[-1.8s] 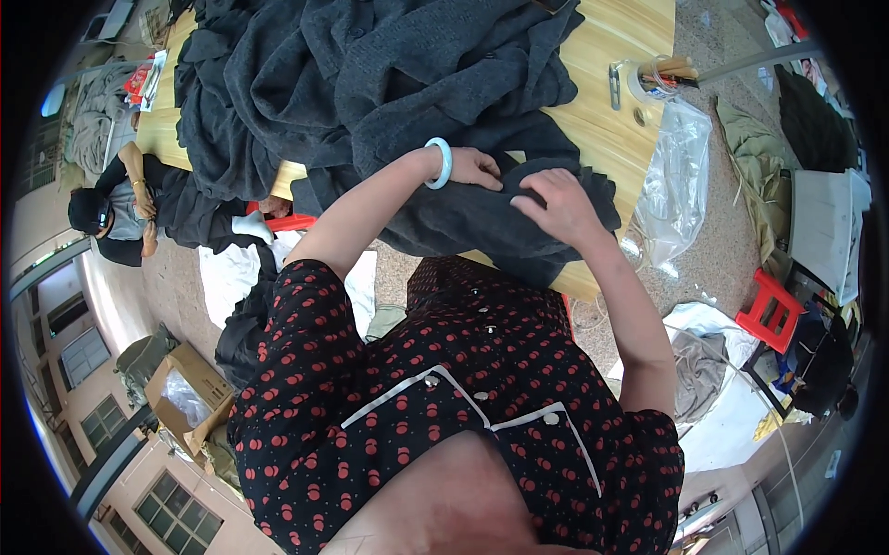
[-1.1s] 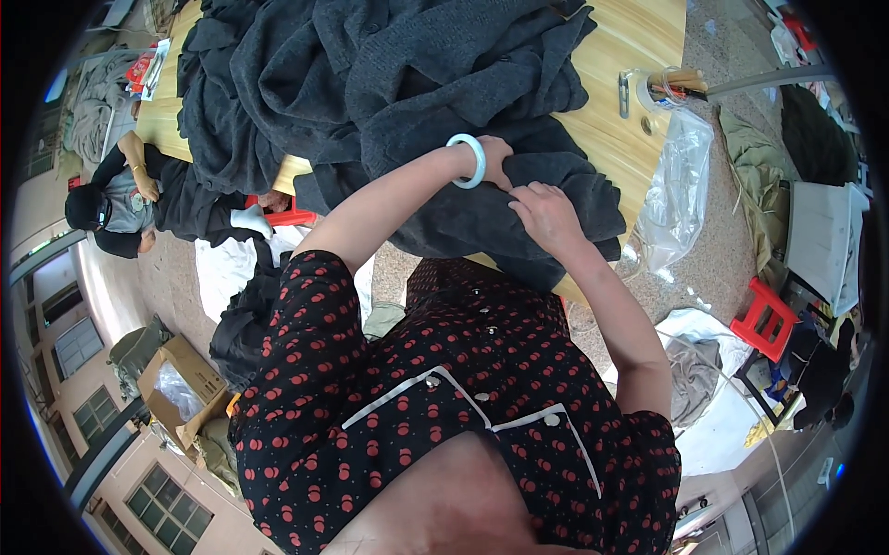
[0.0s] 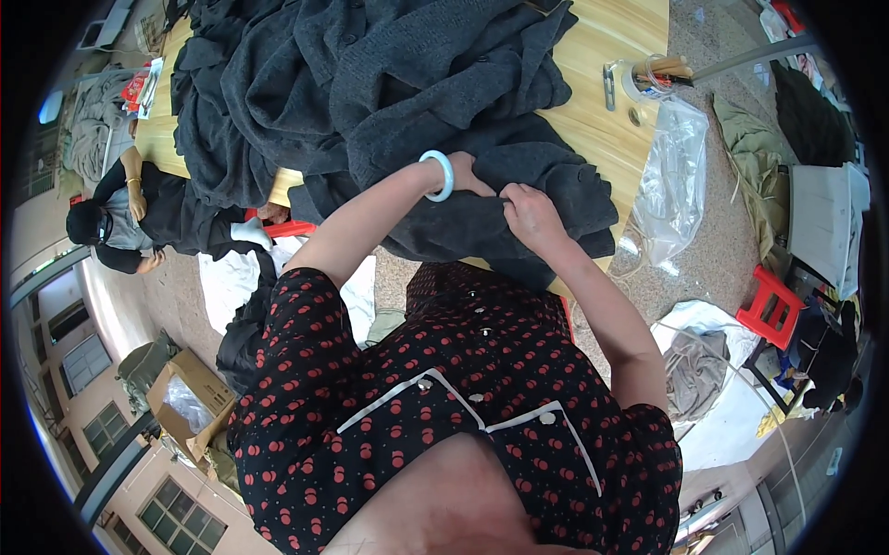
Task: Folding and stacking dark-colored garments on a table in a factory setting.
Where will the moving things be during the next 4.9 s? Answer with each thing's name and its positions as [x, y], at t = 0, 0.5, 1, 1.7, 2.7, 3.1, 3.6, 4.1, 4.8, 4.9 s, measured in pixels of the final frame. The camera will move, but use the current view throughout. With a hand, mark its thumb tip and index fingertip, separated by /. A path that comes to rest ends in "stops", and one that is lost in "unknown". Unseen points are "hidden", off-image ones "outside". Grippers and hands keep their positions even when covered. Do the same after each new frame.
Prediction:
dark grey buttoned cardigan: [479, 212] [479, 214] [479, 214] [489, 224] [503, 204] [499, 204] [480, 203] [459, 202] [456, 204] [455, 208]
left hand: [492, 195]/[476, 171] [493, 186]/[486, 177] [491, 184]/[480, 179] [493, 199]/[483, 185] [473, 195]/[486, 172] [459, 182]/[483, 160] [438, 167]/[436, 158] [452, 170]/[440, 163] [470, 176]/[461, 156] [472, 193]/[459, 164]
right hand: [511, 202]/[509, 197] [511, 204]/[510, 199] [507, 197]/[508, 185] [506, 199]/[510, 196] [576, 182]/[580, 159] [592, 196]/[585, 190] [599, 189]/[604, 180] [472, 218]/[472, 203] [482, 214]/[478, 206] [480, 212]/[476, 204]

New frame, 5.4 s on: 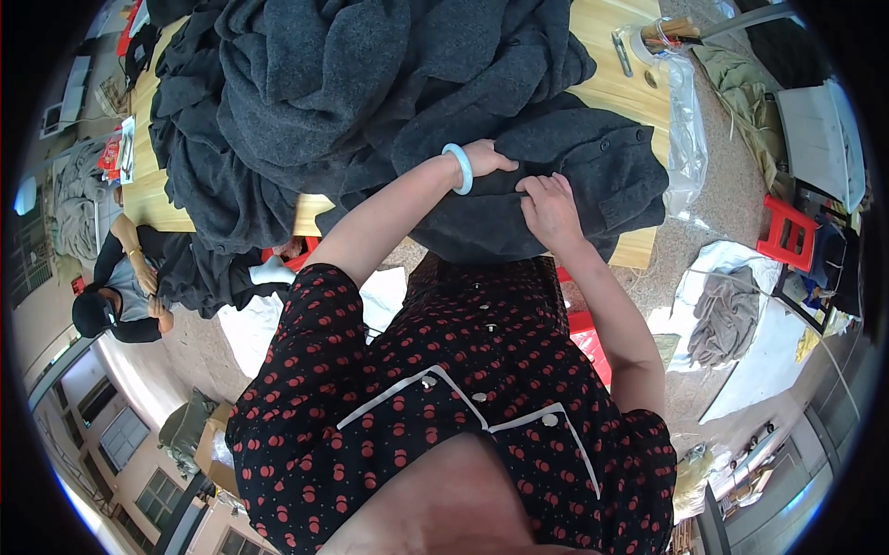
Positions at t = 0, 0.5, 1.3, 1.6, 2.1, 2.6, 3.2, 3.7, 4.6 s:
dark grey buttoned cardigan: [500, 198] [503, 200] [525, 175] [523, 168] [537, 180] [553, 198] [488, 275] [305, 467] hidden
left hand: [518, 165]/[510, 159] [518, 174]/[510, 153] [511, 201]/[508, 165] [511, 193]/[508, 172] [515, 198]/[513, 178] [562, 243]/[544, 217] [443, 348]/[430, 323] [252, 518]/[258, 518] [421, 193]/[405, 180]
right hand: [530, 196]/[526, 189] [528, 192]/[528, 187] [527, 194]/[526, 187] [525, 193]/[529, 195] [532, 200]/[532, 194] [563, 249]/[552, 210] [508, 156]/[493, 133] [514, 144]/[500, 124] [489, 183]/[486, 182]

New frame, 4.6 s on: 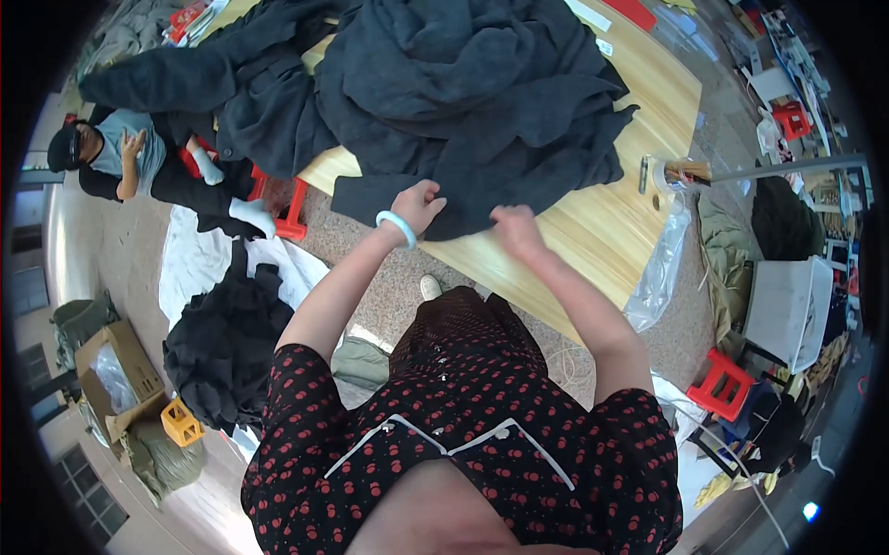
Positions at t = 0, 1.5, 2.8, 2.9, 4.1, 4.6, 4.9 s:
dark grey buttoned cardigan: [479, 187] [520, 182] [549, 145] [549, 146] [740, 233] [722, 283] [758, 278]
left hand: [445, 201]/[435, 185] [557, 176]/[562, 168] [552, 187]/[576, 199] [545, 194]/[568, 206] unknown
right hand: [500, 224]/[497, 222] [559, 261]/[552, 258] [562, 242]/[570, 249] [565, 248]/[576, 254] [846, 356]/[855, 343] [828, 365]/[835, 353] [806, 316]/[815, 299]

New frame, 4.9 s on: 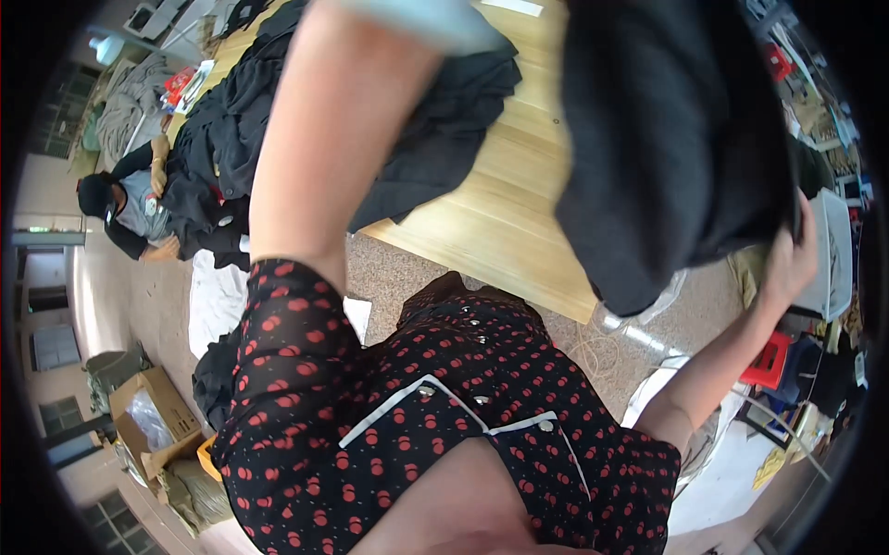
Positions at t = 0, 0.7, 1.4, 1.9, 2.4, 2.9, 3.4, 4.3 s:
dark grey buttoned cardigan: [667, 146] [467, 166] [459, 181] [472, 190] [506, 197] [522, 179] stops
right hand: [790, 212]/[795, 188] [506, 177]/[501, 153] [538, 235]/[548, 231] [551, 284]/[557, 282] [520, 259]/[528, 247] [543, 230]/[549, 228] [552, 234]/[556, 228] [570, 247]/[572, 242]

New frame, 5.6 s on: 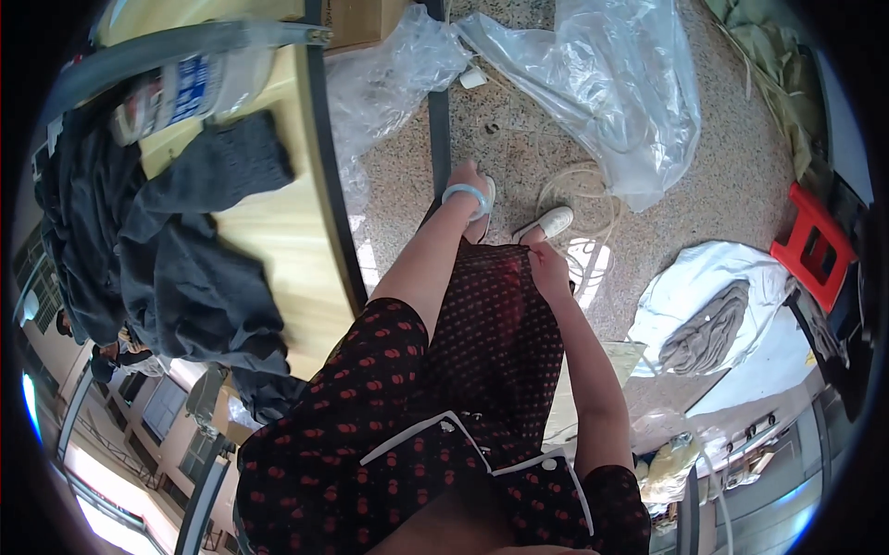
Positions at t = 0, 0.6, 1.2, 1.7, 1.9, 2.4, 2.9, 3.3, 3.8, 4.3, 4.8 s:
white paper cup: [474, 78] [477, 78] [481, 80] [531, 132] [552, 156] [554, 199] [444, 81] [345, 26] [337, 27] hidden hidden
clear plastic cup with dark scraps: [490, 130] [490, 130] [504, 136] [559, 134] [577, 150] [584, 190] [541, 98] [506, 99] [424, 56] [394, 26] [369, 4]
left hand: [481, 172]/[473, 168] [464, 94]/[462, 79] [475, 93]/[470, 84] [534, 153]/[526, 144] [555, 183]/[547, 169] [555, 222]/[531, 202] [466, 93]/[441, 100] [363, 28]/[349, 37] [398, 82]/[371, 97] [486, 201]/[472, 202] [530, 209]/[521, 207]
right hand: [532, 252]/[533, 247] [511, 166]/[502, 146] [505, 152]/[504, 147] [560, 160]/[560, 152] [582, 177]/[582, 167] [600, 234]/[599, 222] [566, 139]/[565, 126] [520, 121]/[516, 110] [442, 69]/[435, 61] [376, 11]/[371, 6] [475, 135]/[473, 127]

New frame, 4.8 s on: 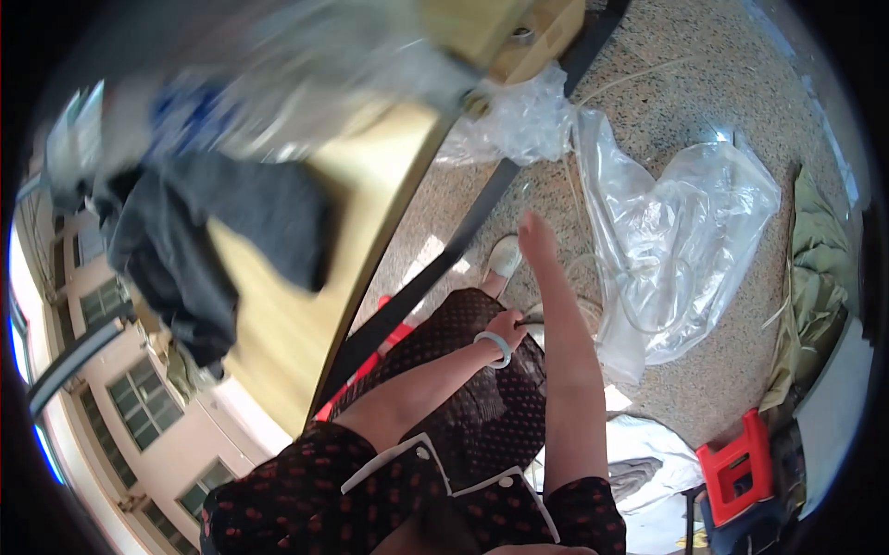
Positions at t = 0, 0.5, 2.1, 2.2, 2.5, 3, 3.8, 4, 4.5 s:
dark grey buttoned cardigan: [174, 250] [174, 250] [109, 271] [104, 269] [118, 245] [130, 229] [120, 233] [113, 240] [109, 254]
left hand: [524, 325]/[517, 315] [467, 470]/[472, 452] [141, 340]/[158, 301] [137, 340]/[154, 303] [147, 331]/[170, 315] [156, 336]/[179, 314] [155, 325]/[158, 314] [137, 349]/[147, 336] [129, 355]/[129, 344]
right hand: [523, 227]/[526, 217] [548, 372]/[552, 357] [165, 418]/[158, 404] [159, 422]/[151, 409] [146, 371]/[138, 360] [161, 362]/[154, 342] [159, 357]/[154, 339] [153, 362]/[157, 344] [119, 378]/[132, 350]

